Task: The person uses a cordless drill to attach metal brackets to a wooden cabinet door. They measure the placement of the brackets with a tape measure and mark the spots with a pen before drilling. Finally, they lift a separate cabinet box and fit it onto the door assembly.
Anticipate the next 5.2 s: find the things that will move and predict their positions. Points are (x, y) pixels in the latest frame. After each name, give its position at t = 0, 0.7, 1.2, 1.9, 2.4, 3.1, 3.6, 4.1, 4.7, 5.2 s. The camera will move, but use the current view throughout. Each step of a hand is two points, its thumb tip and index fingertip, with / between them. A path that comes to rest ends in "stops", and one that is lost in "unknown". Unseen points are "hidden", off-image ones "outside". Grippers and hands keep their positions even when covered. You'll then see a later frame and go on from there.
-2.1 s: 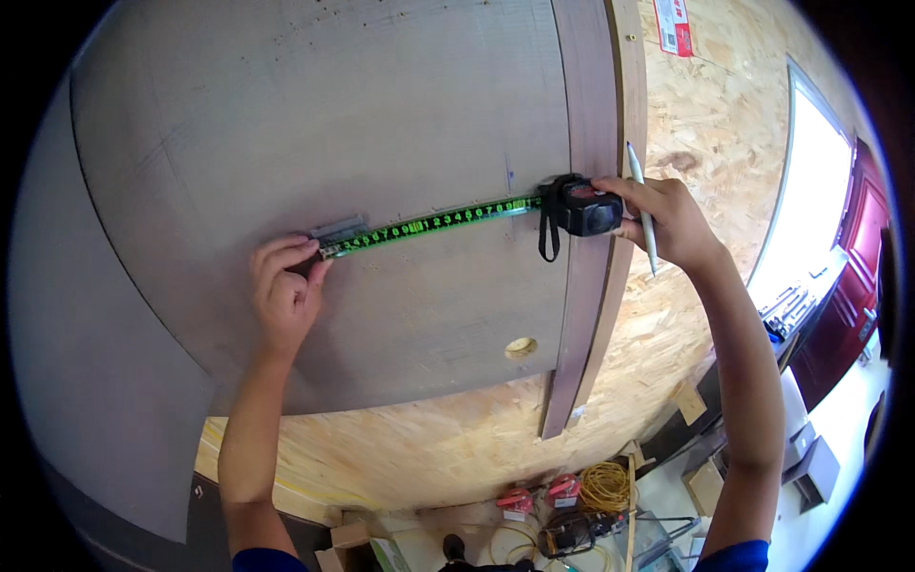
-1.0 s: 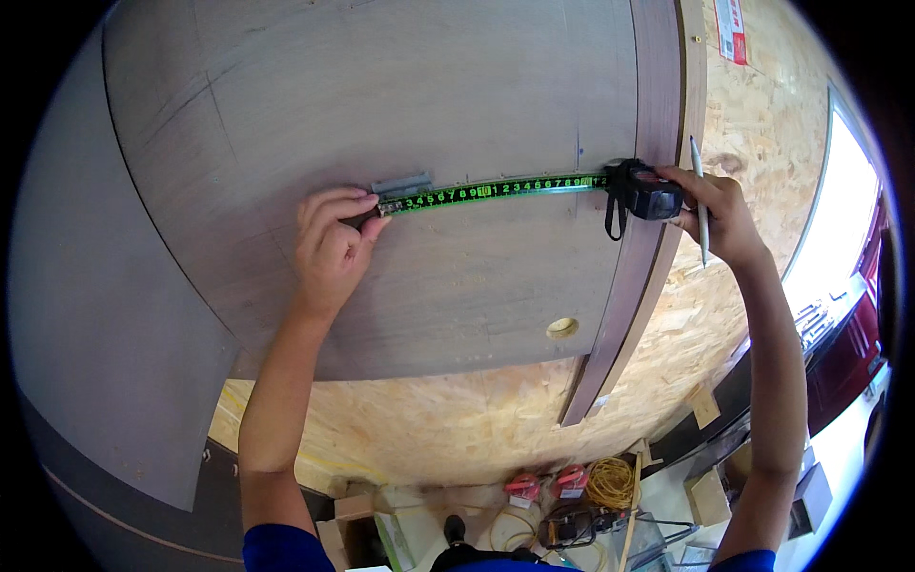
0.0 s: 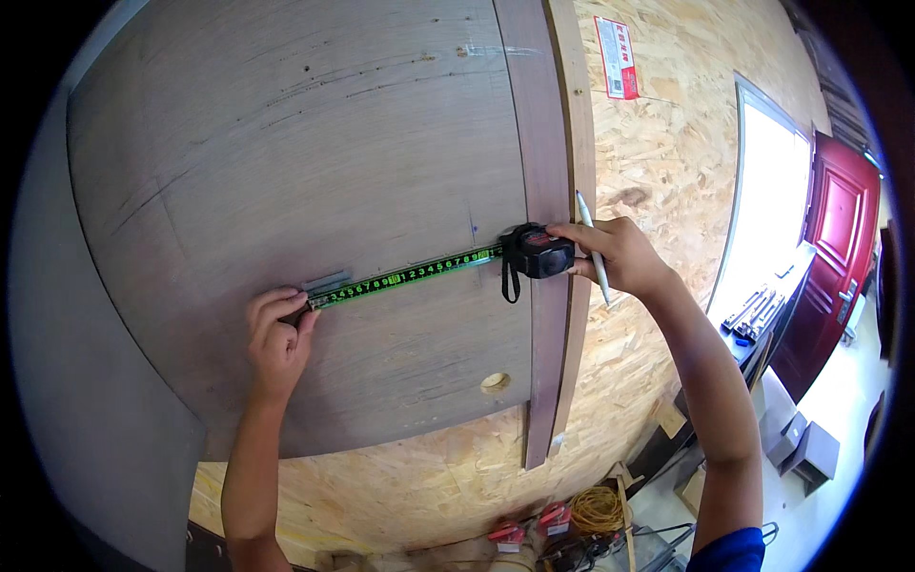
black tape measure with green blade: (540, 252) (539, 253) (496, 264) hidden hidden hidden hidden hidden hidden hidden
white pen: (593, 249) (586, 249) (570, 268) hidden hidden hidden hidden hidden hidden hidden
left hand: (315, 309)/(289, 339) (305, 309)/(282, 337) (266, 329)/(255, 315) outside outside unknown
right hand: (569, 272)/(554, 230) (563, 273)/(549, 231) (548, 309)/(537, 269) unknown

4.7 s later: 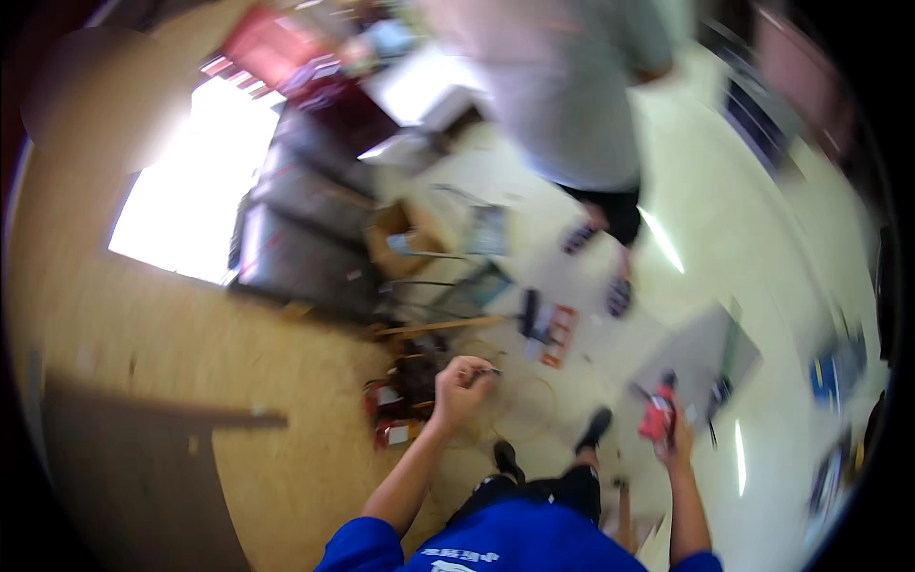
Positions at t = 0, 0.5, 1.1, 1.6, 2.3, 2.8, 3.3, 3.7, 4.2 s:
red cordless drill: (658, 413) (533, 369) (395, 374) (357, 331) (342, 359) (343, 355) (347, 356) stops
small metal bracket: (478, 375) (193, 436) (134, 439) stops
left hand: (489, 375)/(476, 377) (201, 462)/(205, 477) (135, 439)/(136, 449) stops
right hand: (663, 422)/(669, 401) (532, 389)/(536, 390) (417, 396)/(399, 376) (363, 367)/(348, 351) (352, 370)/(340, 354) (350, 371)/(340, 353) stops

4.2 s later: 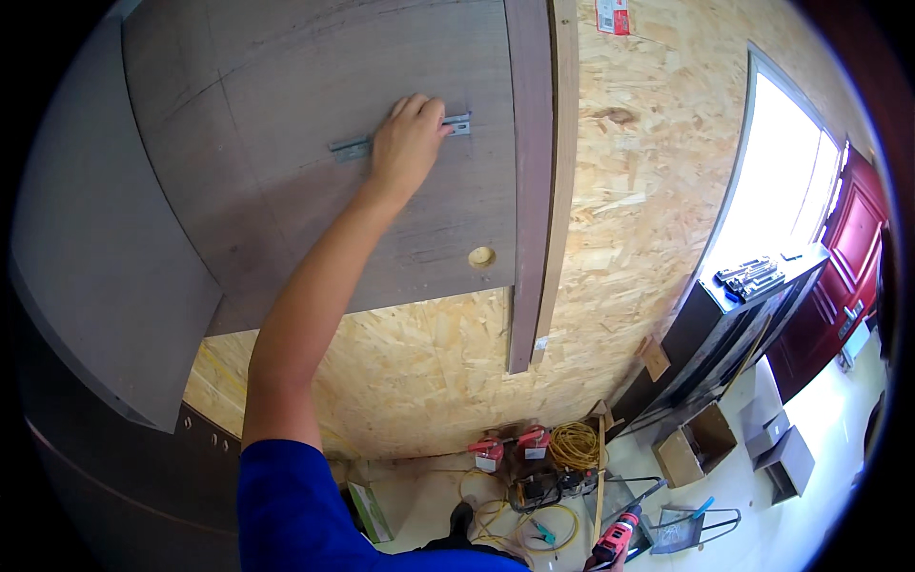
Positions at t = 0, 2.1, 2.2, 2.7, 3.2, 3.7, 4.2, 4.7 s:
red cordless drill: (615, 541) outside outside outside outside (603, 555) (633, 495) (622, 442)
small metal bracket: (453, 124) (442, 475) (439, 484) (448, 489) (475, 511) (523, 510) (444, 116) (456, 114)
left hand: (452, 127)/(434, 123) (463, 456)/(454, 448) (461, 470)/(453, 464) (474, 464)/(507, 462) (504, 480)/(533, 479) (536, 467)/(593, 455) (451, 92)/(454, 81) (463, 89)/(466, 91)
right hand: (599, 542)/(623, 530) outside/(547, 562) outside/(538, 559) outside outside (566, 551)/(574, 535) (602, 494)/(602, 480) (579, 458)/(590, 431)

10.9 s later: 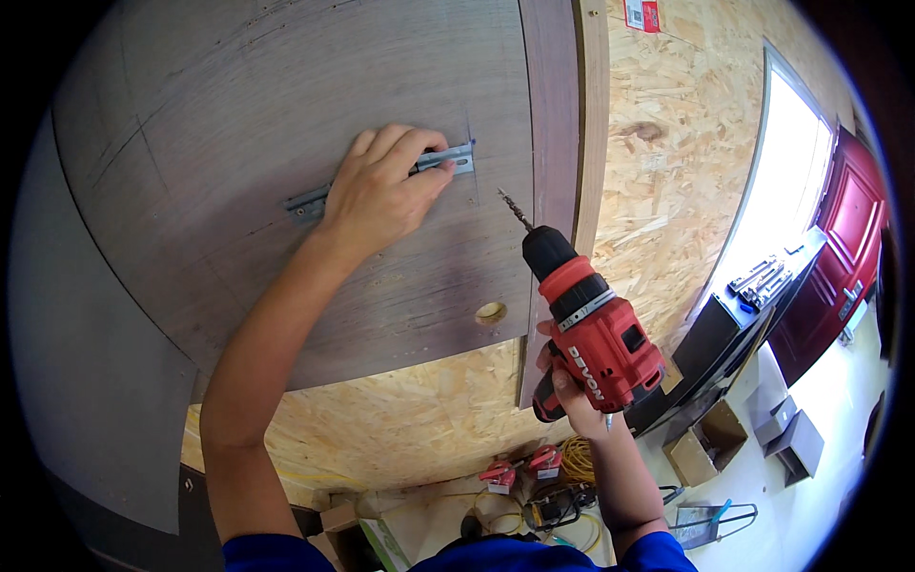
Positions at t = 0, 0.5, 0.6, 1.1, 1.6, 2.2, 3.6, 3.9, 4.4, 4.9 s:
white pen: (609, 419) (584, 387) (584, 384) (582, 379) (582, 377) (590, 373) (595, 368) (598, 368) (615, 370) (617, 369)
red cordless drill: (595, 332) (557, 293) (558, 290) (555, 285) (553, 284) (554, 279) (548, 277) (550, 273) (576, 269) (578, 267)
right hand: (548, 376)/(543, 327) (533, 342)/(525, 305) (531, 341)/(523, 303) (514, 344)/(526, 315) (517, 343)/(528, 319) (527, 340)/(530, 313) (528, 332)/(538, 299) (528, 334)/(541, 308) (546, 326)/(547, 291) (546, 326)/(548, 287)

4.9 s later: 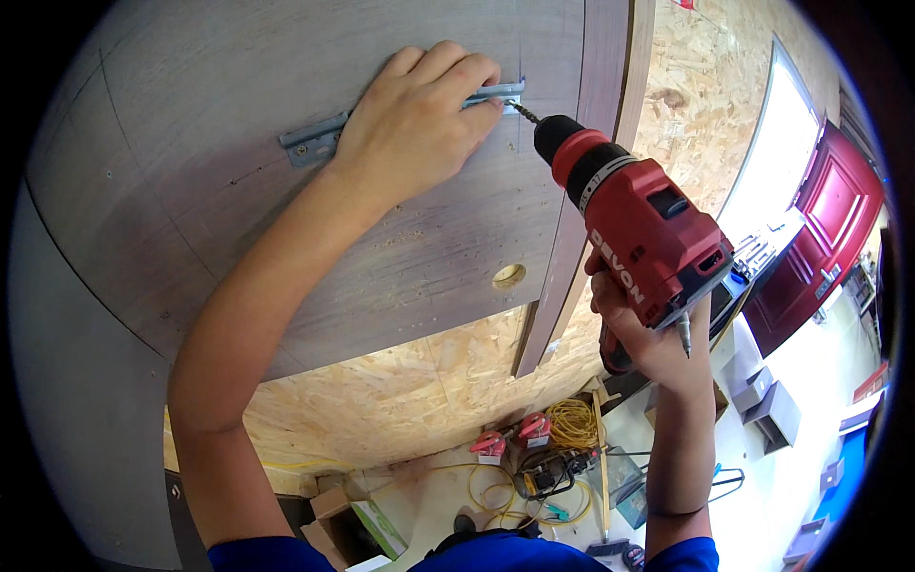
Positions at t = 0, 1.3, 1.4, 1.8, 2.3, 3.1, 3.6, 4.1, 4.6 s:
white pen: (683, 333) (689, 338) (691, 338) (690, 336) (693, 337) (682, 330) (679, 338) (696, 324) (720, 319)
red cordless drill: (640, 225) (648, 221) (649, 220) (648, 222) (649, 222) (640, 217) (627, 220) (640, 206) (648, 205)
right hand: (604, 288)/(606, 245) (609, 280)/(618, 235) (611, 281)/(620, 236) (611, 281)/(629, 236) (611, 287)/(632, 236) (603, 281)/(620, 230) (598, 285)/(628, 227) (608, 291)/(655, 222) (634, 301)/(662, 211)

